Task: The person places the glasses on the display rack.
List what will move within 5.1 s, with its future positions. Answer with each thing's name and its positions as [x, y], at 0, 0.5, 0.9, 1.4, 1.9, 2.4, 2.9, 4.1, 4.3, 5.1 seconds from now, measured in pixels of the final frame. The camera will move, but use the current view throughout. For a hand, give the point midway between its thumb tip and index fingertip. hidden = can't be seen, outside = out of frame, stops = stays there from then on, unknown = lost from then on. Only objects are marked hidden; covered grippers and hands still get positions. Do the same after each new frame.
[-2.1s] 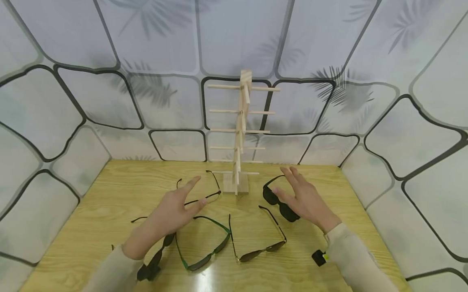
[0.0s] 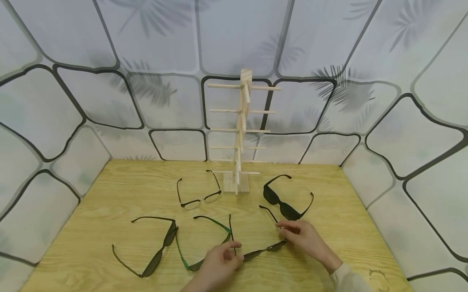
thin metal-framed aviator sunglasses: [264, 249] [265, 249] [264, 247] [258, 236] [249, 221] [245, 206] [241, 194] [239, 178] stops
left hand: [243, 250] [244, 251] [242, 246] [234, 231] [225, 213] [220, 196] [217, 184] [218, 170] stops
right hand: [277, 227] [278, 228] [278, 227] [275, 219] [270, 207] [266, 193] [264, 183] [260, 170] stops

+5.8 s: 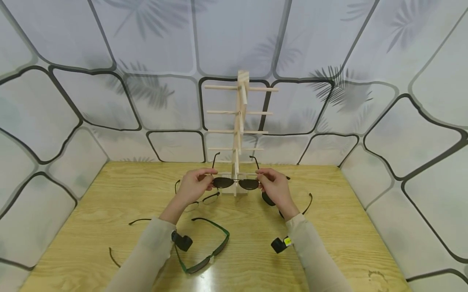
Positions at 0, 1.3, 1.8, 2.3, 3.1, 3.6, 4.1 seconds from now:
left hand: [215, 173] [201, 192] [191, 217] [178, 235] [180, 252] [184, 256] [184, 257]
right hand: [257, 173] [264, 182] [250, 199] [234, 211] [223, 223] [221, 228] [221, 229]

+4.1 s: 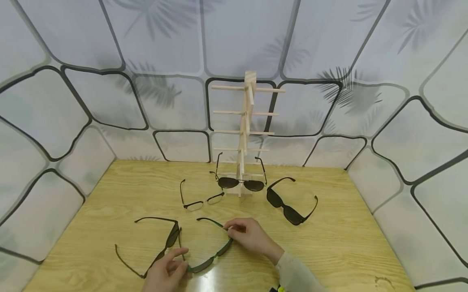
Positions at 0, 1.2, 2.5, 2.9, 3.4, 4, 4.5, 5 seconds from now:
green-framed sunglasses: [216, 255] [211, 248] [222, 210] [230, 204] [237, 195] [241, 182] [243, 174] [243, 169]
left hand: [188, 256] [181, 241] [194, 191] [204, 183] [211, 174] [216, 163] [218, 157] [220, 155]
right hand: [225, 230] [227, 223] [247, 192] [256, 189] [263, 181] [265, 169] [266, 161] [265, 158]

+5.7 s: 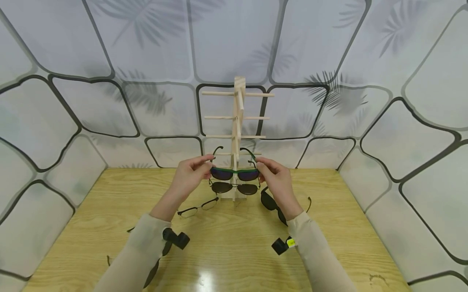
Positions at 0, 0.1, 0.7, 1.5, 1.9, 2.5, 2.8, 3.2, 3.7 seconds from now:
left hand: [212, 160] [213, 160] [213, 161] [213, 161] [205, 166] [184, 194] [171, 210] [155, 232] [144, 253]
right hand: [256, 161] [256, 162] [256, 162] [256, 161] [260, 162] [252, 182] [235, 192] [214, 199] [192, 210]

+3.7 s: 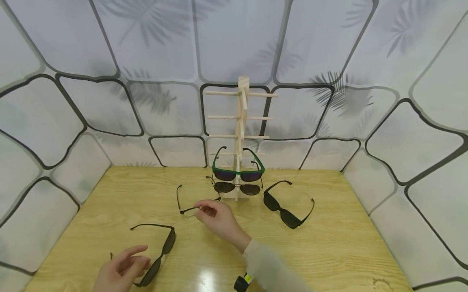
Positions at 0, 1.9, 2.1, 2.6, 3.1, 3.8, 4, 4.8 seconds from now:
black-framed sunglasses: [162, 255] [160, 256] [160, 256] [161, 255] [159, 257] [159, 247] [160, 242] [175, 222]
left hand: [147, 251] [131, 275] [131, 275] [130, 273] [130, 264] [128, 242] [129, 236] [144, 209]
right hand: [194, 209] [169, 229] [169, 229] [170, 228] [174, 228] [179, 221] [181, 216] [202, 200]

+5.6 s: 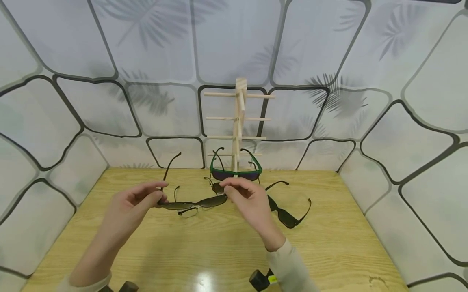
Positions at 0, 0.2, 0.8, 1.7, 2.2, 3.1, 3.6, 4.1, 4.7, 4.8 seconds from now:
black-framed sunglasses: [195, 204] [202, 200] [216, 192] [232, 178] [235, 168] [239, 157] stops
left hand: [167, 187] [173, 183] [188, 174] [205, 160] [209, 153] [213, 144] stops
right hand: [223, 186] [230, 183] [245, 177] [261, 165] [261, 155] [262, 146] stops

